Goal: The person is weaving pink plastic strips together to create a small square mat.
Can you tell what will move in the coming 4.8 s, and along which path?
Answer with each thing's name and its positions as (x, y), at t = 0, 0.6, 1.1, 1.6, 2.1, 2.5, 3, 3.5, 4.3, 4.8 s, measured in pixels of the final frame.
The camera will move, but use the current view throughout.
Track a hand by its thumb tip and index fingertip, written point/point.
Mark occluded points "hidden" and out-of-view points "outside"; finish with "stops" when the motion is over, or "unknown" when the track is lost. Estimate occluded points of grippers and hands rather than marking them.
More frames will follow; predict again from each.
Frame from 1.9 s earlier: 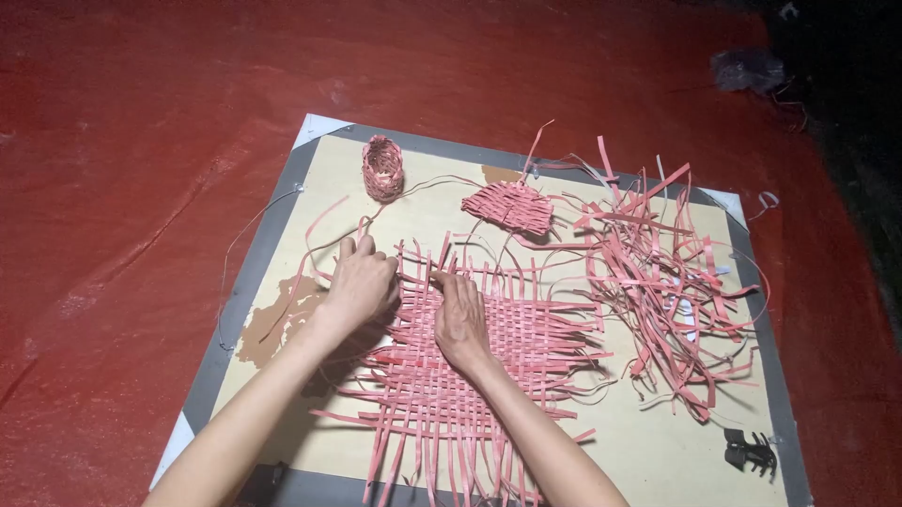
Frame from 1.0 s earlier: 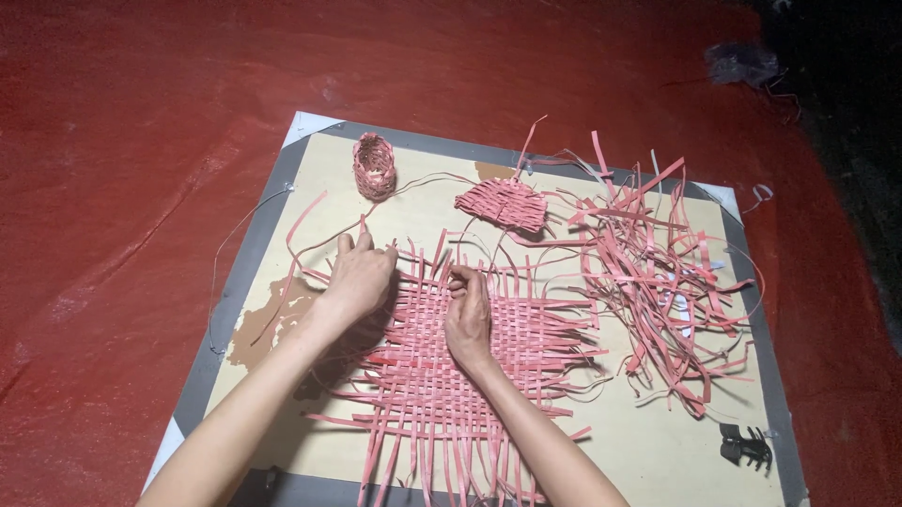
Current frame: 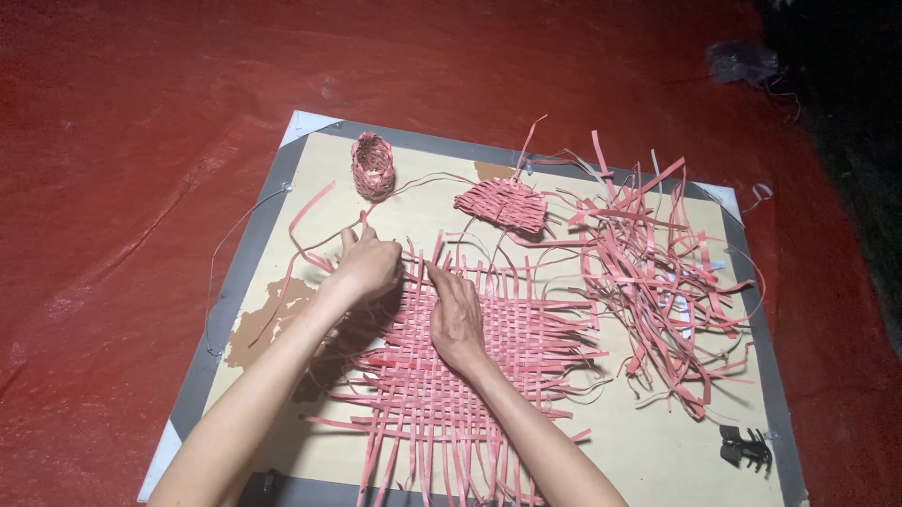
long pink plastic weaving strip: (396, 273) (398, 269) (401, 269) (404, 270) (410, 264) (413, 263) (406, 244) (407, 245) (412, 252) (421, 266)
left hand: (396, 270)/(393, 271) (399, 250)/(397, 247) (394, 260)/(394, 260) (402, 262)/(405, 258) (407, 251)/(413, 247) (412, 247)/(416, 249) (395, 264)/(402, 265) (399, 266)/(400, 264) (402, 255)/(404, 261) (415, 274)/(419, 274)
right hand: (444, 308)/(424, 272) (437, 311)/(415, 289) (435, 310)/(416, 295) (432, 312)/(413, 295) (433, 311)/(414, 299) (432, 313)/(413, 301) (456, 305)/(438, 272) (451, 302)/(431, 275) (433, 282)/(422, 270) (421, 287)/(419, 278)

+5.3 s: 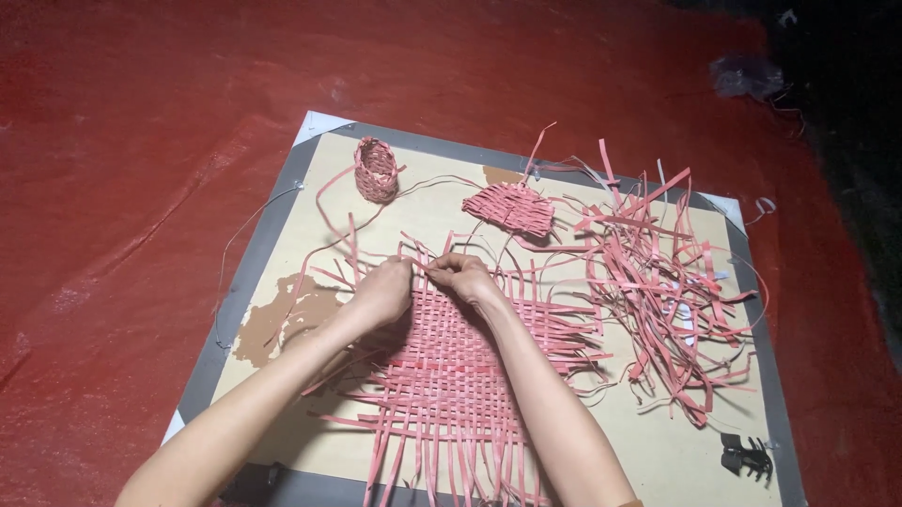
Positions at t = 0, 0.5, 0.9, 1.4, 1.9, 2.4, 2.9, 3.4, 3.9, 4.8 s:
long pink plastic weaving strip: (414, 263) (420, 259) (415, 257) (418, 260) (419, 258) (424, 268) (408, 275) (405, 283) hidden hidden
left hand: (399, 292)/(408, 279) (420, 273)/(423, 263) (408, 270)/(411, 259) (420, 268)/(420, 265) (419, 271)/(416, 257) (435, 282)/(422, 284) (392, 271)/(400, 260) (394, 279)/(396, 282) (419, 293)/(421, 274) (464, 355)/(454, 293)
right hand: (424, 274)/(426, 266) (428, 275)/(425, 267) (427, 281)/(426, 274) (428, 281)/(427, 274) (432, 284)/(429, 275) (425, 287)/(429, 280) (427, 290)/(422, 277) (432, 290)/(427, 272) (512, 308)/(510, 291) (484, 326)/(495, 307)

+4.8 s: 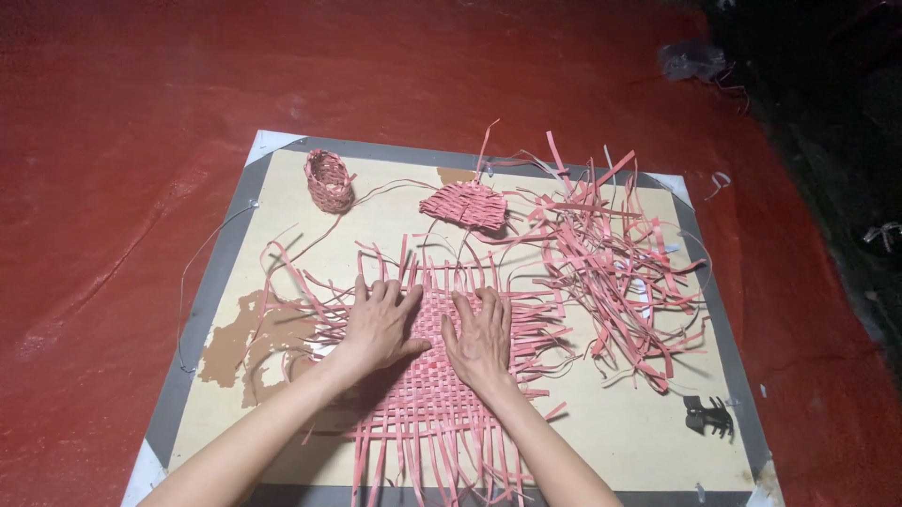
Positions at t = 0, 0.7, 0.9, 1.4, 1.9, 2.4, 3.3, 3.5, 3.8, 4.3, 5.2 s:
small pink fan-shaped woven piece: (467, 206) (467, 206) (467, 206) (467, 206) (467, 206) (467, 206) (467, 206) (467, 206) (468, 195) (403, 171) (405, 180)
left hand: (429, 349)/(415, 291) (430, 344)/(415, 293) (429, 335)/(414, 285) (452, 341)/(453, 309) (452, 325)/(440, 294) (444, 319)/(438, 292) (446, 321)/(433, 289) (450, 318)/(434, 284) (450, 320)/(433, 287) (451, 320)/(435, 288) (436, 330)/(430, 291)
right hand: (448, 319)/(456, 299) (452, 318)/(453, 294) (473, 309)/(468, 289) (462, 331)/(466, 303) (454, 335)/(461, 298) (458, 328)/(455, 293) (499, 274)/(496, 253) (486, 191)/(511, 174) (484, 195)/(512, 180) (436, 187)/(446, 146) (512, 316)/(505, 310)

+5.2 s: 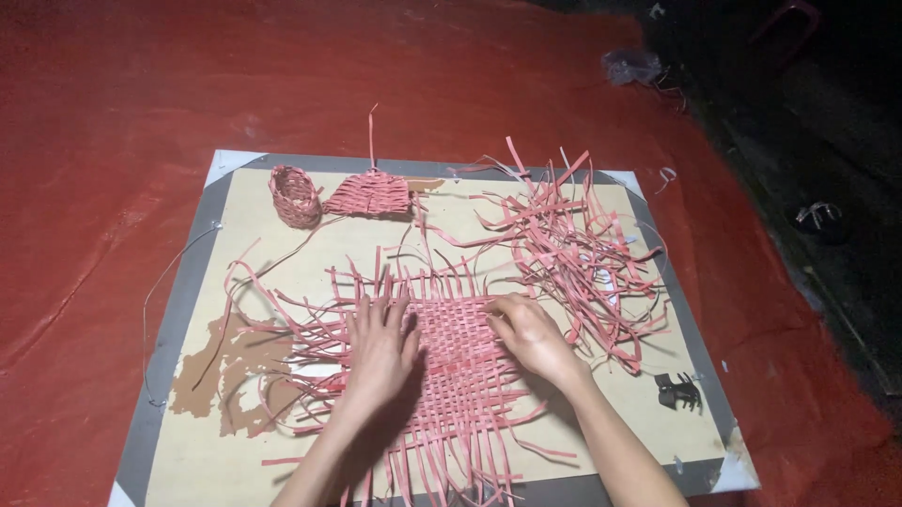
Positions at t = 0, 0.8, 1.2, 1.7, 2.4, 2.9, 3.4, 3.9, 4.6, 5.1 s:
large pink woven mat: (421, 366) (436, 363) (426, 363) (410, 350) (376, 373) (364, 376) (362, 353) (468, 329) (430, 343) (415, 352)
left hand: (416, 340)/(406, 302) (435, 368)/(430, 345) (458, 359)/(453, 348) (445, 358)/(446, 346) (495, 404)/(466, 332) (479, 413)/(456, 342) (410, 409)/(399, 342) unknown
right hand: (489, 319)/(482, 314) (520, 391)/(521, 379) (511, 373)/(519, 362) (493, 353)/(523, 319) (475, 335)/(494, 288) (487, 336)/(482, 294) (527, 377)/(538, 258) outside/(246, 385) (433, 360)/(432, 310) (410, 388)/(411, 337)

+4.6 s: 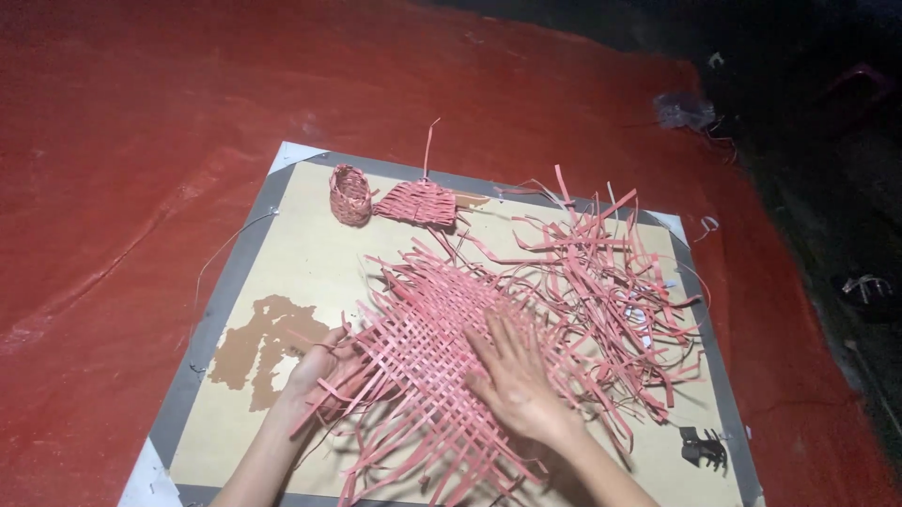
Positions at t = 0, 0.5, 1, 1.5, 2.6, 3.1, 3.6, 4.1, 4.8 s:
large pink woven mat: (458, 355) (442, 361) (443, 358) (436, 354) (447, 365) (444, 364) (440, 379) stops
left hand: (345, 328)/(364, 340) (339, 318)/(363, 320) (336, 317)/(358, 316) (325, 341)/(339, 335) (343, 362)/(350, 359) (332, 371)/(326, 359) (398, 384)/(377, 349) (412, 370)/(378, 343) (424, 356)/(386, 332)
right hand: (464, 373)/(468, 323) (434, 396)/(443, 346) (378, 355)/(365, 327) (380, 362)/(360, 335) (374, 354)/(384, 315) (371, 350)/(386, 319) (426, 341)/(394, 317) (424, 331)/(408, 312) (425, 317)/(418, 300)

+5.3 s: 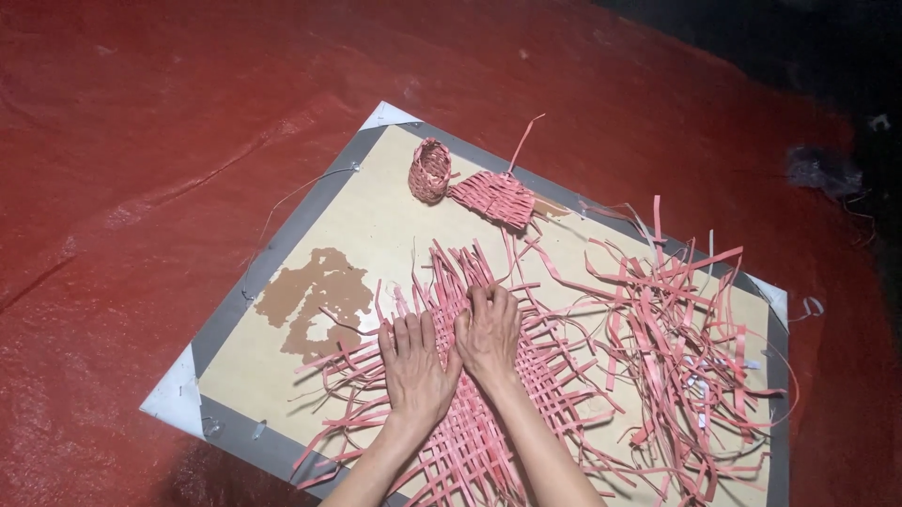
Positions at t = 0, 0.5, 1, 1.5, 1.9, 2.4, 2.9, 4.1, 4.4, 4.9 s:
left hand: (456, 347)/(425, 310) (457, 350)/(424, 312) (454, 355)/(433, 313) (453, 357)/(439, 313) (454, 356)/(441, 314) (456, 357)/(441, 317) (458, 350)/(424, 310) (466, 338)/(456, 301) stops
right hand: (467, 311)/(474, 293) (466, 309)/(474, 292) (472, 316)/(469, 306) (465, 316)/(458, 304) (468, 316)/(461, 306) (537, 318)/(520, 299) (487, 310)/(491, 294) (494, 310)/(493, 301) stops

